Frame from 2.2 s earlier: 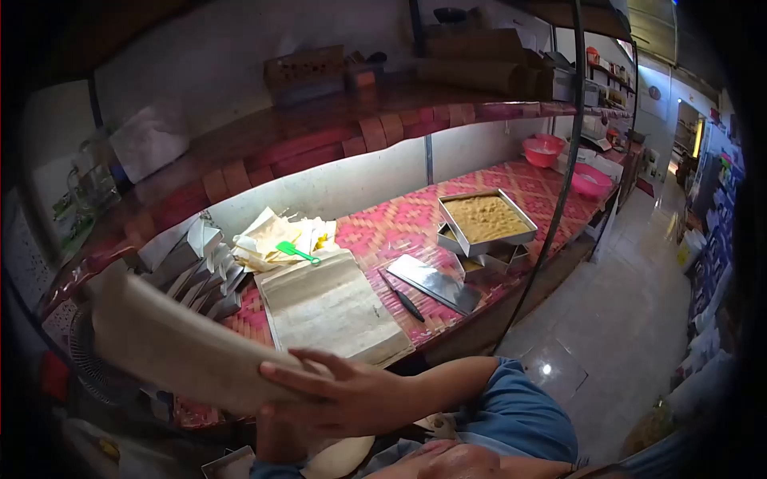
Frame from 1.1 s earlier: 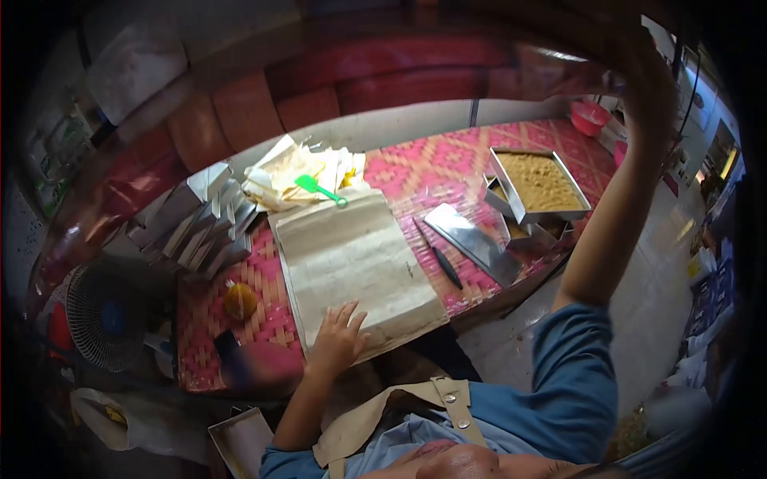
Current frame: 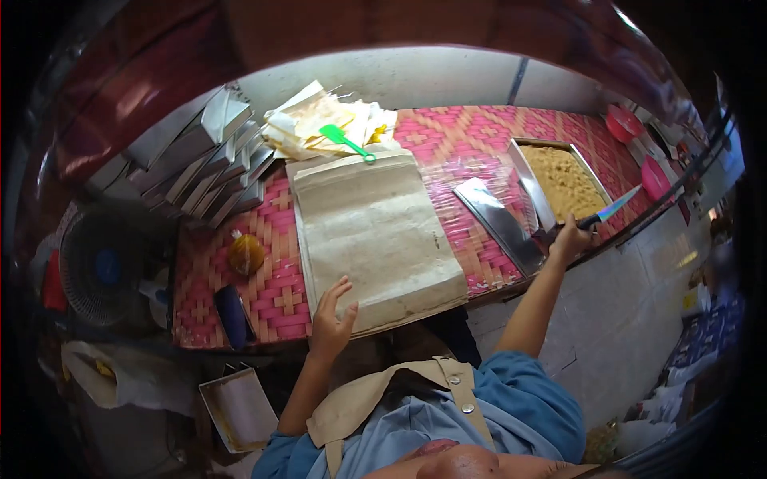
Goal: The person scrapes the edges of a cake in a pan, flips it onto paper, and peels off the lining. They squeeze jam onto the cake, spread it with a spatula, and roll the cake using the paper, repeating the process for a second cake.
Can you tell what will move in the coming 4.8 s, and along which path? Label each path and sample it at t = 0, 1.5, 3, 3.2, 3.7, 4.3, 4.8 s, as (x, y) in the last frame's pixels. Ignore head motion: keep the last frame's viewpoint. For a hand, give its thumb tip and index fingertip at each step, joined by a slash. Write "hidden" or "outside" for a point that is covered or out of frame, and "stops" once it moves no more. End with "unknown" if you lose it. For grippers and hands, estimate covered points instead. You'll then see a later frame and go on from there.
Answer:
black-handled knife: (596, 218) (420, 190) (446, 278) (344, 314) (313, 219) (447, 219) (451, 237)
square metal cake pan: (561, 186) (382, 268) (381, 269) (374, 271) (385, 270) (386, 266) (367, 207)
square yellow sponge cake: (563, 183) (382, 268) (381, 268) (371, 271) (384, 270) (373, 265) (373, 265)
left hand: (357, 304)/(350, 285) (333, 284)/(323, 262) (323, 285)/(322, 268) (304, 290)/(324, 272) (344, 299)/(327, 273) (318, 257)/(310, 246) (276, 234)/(278, 216)
right hand: (570, 215)/(580, 217) (430, 181)/(429, 180) (463, 274)/(453, 277) (370, 295)/(373, 297) (315, 208)/(313, 206) (456, 234)/(454, 221) (444, 212)/(444, 205)

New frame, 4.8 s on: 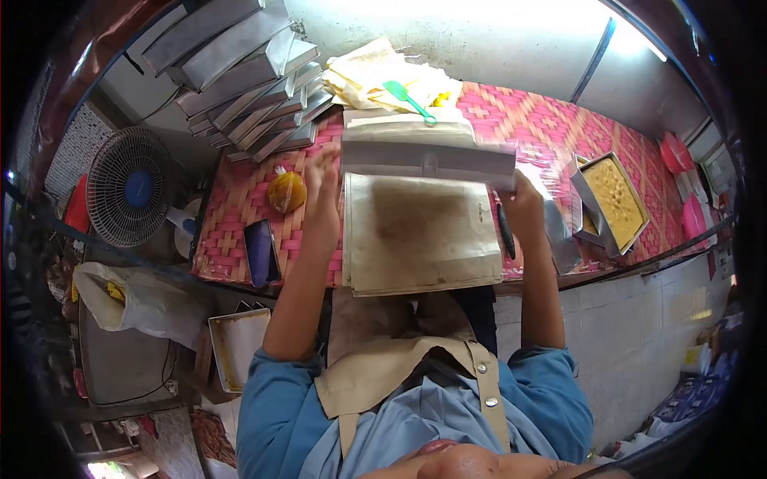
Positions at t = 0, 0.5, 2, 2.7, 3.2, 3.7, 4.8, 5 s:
square metal cake pan: (428, 162) (422, 217) (202, 351) (242, 349) stops
cake lining paper: hidden hidden (382, 241) (404, 222) (417, 210) (445, 62) (400, 74) (400, 74)
plastic bag of jam: (286, 192) (286, 192) (286, 192) (286, 192) (286, 192) (286, 192) (433, 217) (460, 216)
left hand: (331, 169)/(334, 153) (351, 222)/(362, 210) (238, 383)/(230, 386) (273, 344)/(265, 341) (378, 244)/(362, 218) (371, 240)/(352, 215) (401, 224)/(391, 175) (354, 212)/(334, 185)
right hand: (501, 185)/(502, 179) (481, 212)/(474, 206) (347, 261)/(340, 247) (391, 265)/(395, 253) (414, 214)/(425, 215) outside (461, 196)/(435, 189) (490, 194)/(462, 186)

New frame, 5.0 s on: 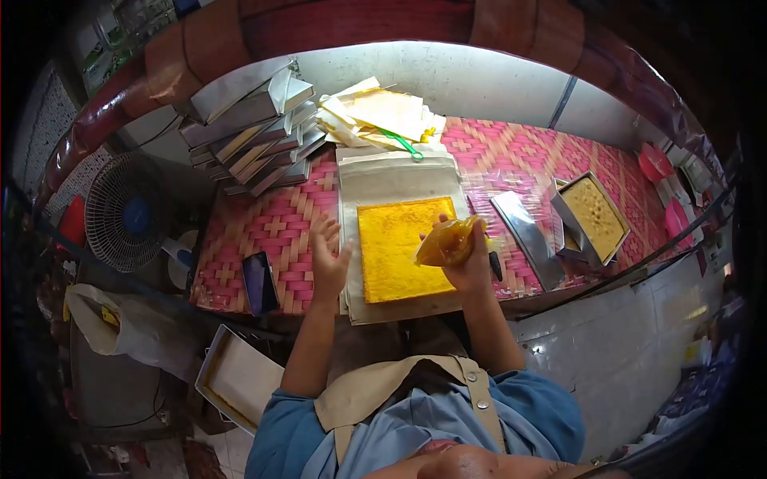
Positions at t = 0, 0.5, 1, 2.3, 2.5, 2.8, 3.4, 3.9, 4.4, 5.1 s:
plastic bag of jam: (448, 243) (430, 224) (463, 209) (298, 241) stops
green spatula: (400, 140) (400, 140) (400, 140) (398, 140) (395, 138) (394, 137) (398, 243) (391, 248) (390, 255) (397, 255)
left hand: (351, 243)/(332, 219) (322, 264)/(312, 251) (321, 264)/(315, 254) (311, 244)/(280, 231) (318, 252)/(277, 231) (327, 270)/(288, 239) (366, 295)/(382, 237) (382, 310)/(392, 245) (394, 305)/(396, 248) (411, 334)/(405, 259)
right hand: (475, 222)/(449, 216) (426, 209)/(429, 212) (456, 201)/(461, 202) (402, 151)/(412, 145) (407, 145)/(412, 141) (418, 158)/(412, 161) (435, 272)/(430, 254) (424, 277)/(422, 261) (424, 278)/(419, 265) (436, 284)/(430, 269)

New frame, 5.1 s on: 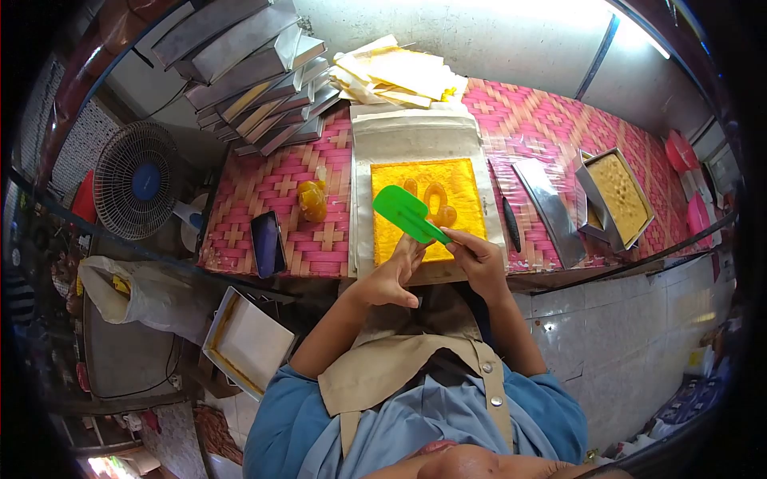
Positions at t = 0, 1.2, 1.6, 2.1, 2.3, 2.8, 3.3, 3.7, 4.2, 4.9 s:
green spatula: (410, 217) (417, 236) (417, 207) (420, 234) (402, 262) (430, 257) (443, 253) (474, 244) (462, 213) (477, 172)
left hand: (418, 304)/(418, 221) (384, 274)/(361, 226) (385, 272)/(355, 223) (386, 270)/(352, 222) (383, 268)/(353, 222) (383, 268)/(357, 224) (388, 271)/(358, 226) (387, 269)/(358, 225) (381, 267)/(370, 232) (379, 268)/(372, 238)
right hand: (449, 250)/(444, 234) (449, 267)/(446, 253) (453, 235)/(446, 223) (457, 261)/(446, 251) (447, 280)/(437, 268) (469, 282)/(462, 269) (478, 287)/(469, 270) (513, 266)/(500, 250) (493, 239)/(478, 224) (499, 199)/(487, 183)

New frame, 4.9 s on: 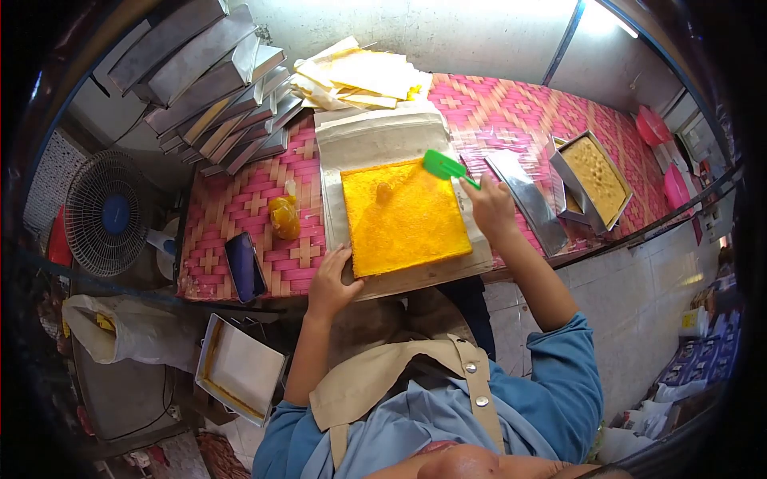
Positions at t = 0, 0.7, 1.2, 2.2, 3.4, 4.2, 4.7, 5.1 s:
green spatula: (451, 170) (383, 199) (373, 183) (404, 180) (373, 218) (451, 207) (468, 154) (423, 105)
left hand: (361, 280)/(350, 249) (363, 280)/(336, 243) (362, 281)/(335, 243) (362, 279)/(350, 251) (360, 280)/(347, 250) (362, 279)/(348, 249) (363, 281)/(348, 252) (360, 300)/(350, 277)
right hand: (476, 195)/(462, 181) (416, 226)/(411, 216) (409, 205)/(400, 198) (438, 192)/(421, 181) (406, 238)/(403, 230) (482, 227)/(469, 218) (495, 180)/(481, 169) (451, 111)/(451, 116)

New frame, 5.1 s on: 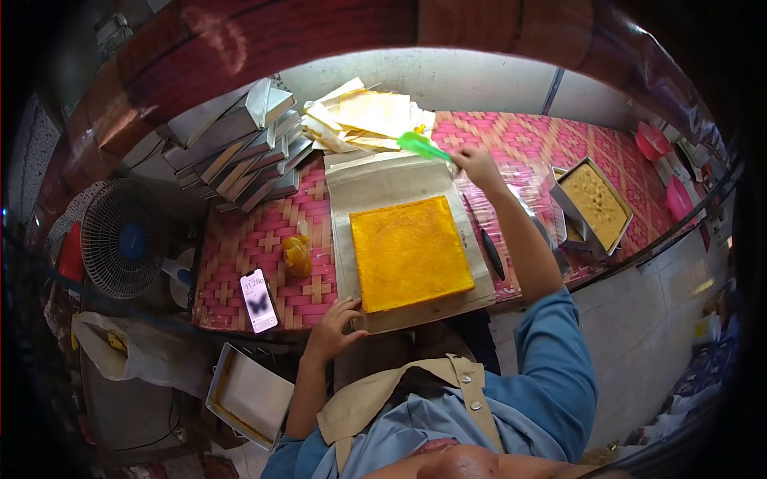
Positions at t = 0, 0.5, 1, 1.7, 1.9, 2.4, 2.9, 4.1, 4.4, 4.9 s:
square yellow sponge cake: (410, 254) (410, 254) (410, 254) (417, 276) (415, 267) (410, 240) hidden hidden hidden hidden
green spatula: (425, 147) (400, 135) stops
brown paper sheet: (404, 236) (404, 236) (405, 242) (412, 252) (410, 250) (409, 246) (409, 223) (408, 253) (420, 286) (413, 282)
flat rectangular metal plate: (541, 235) (541, 235) (541, 235) (541, 235) (541, 235) (541, 235) (541, 235) (541, 235) (528, 226) (536, 206)
left hand: (368, 334)/(359, 313) (365, 321)/(362, 316) (363, 317)/(357, 315) (365, 310)/(358, 315) (367, 298)/(360, 304) (357, 252)/(352, 257) (350, 210)/(344, 212) (409, 261)/(402, 207) (411, 286)/(436, 238) (367, 299)/(346, 266)
right hand: (451, 152)/(452, 157) (431, 274)/(444, 268) (483, 294)/(481, 289) (481, 292)/(483, 292) (480, 281)/(482, 281) (467, 236)/(471, 238) (455, 196)/(464, 192) (453, 266)/(444, 254) (528, 250)/(540, 226) (545, 227)/(548, 223)

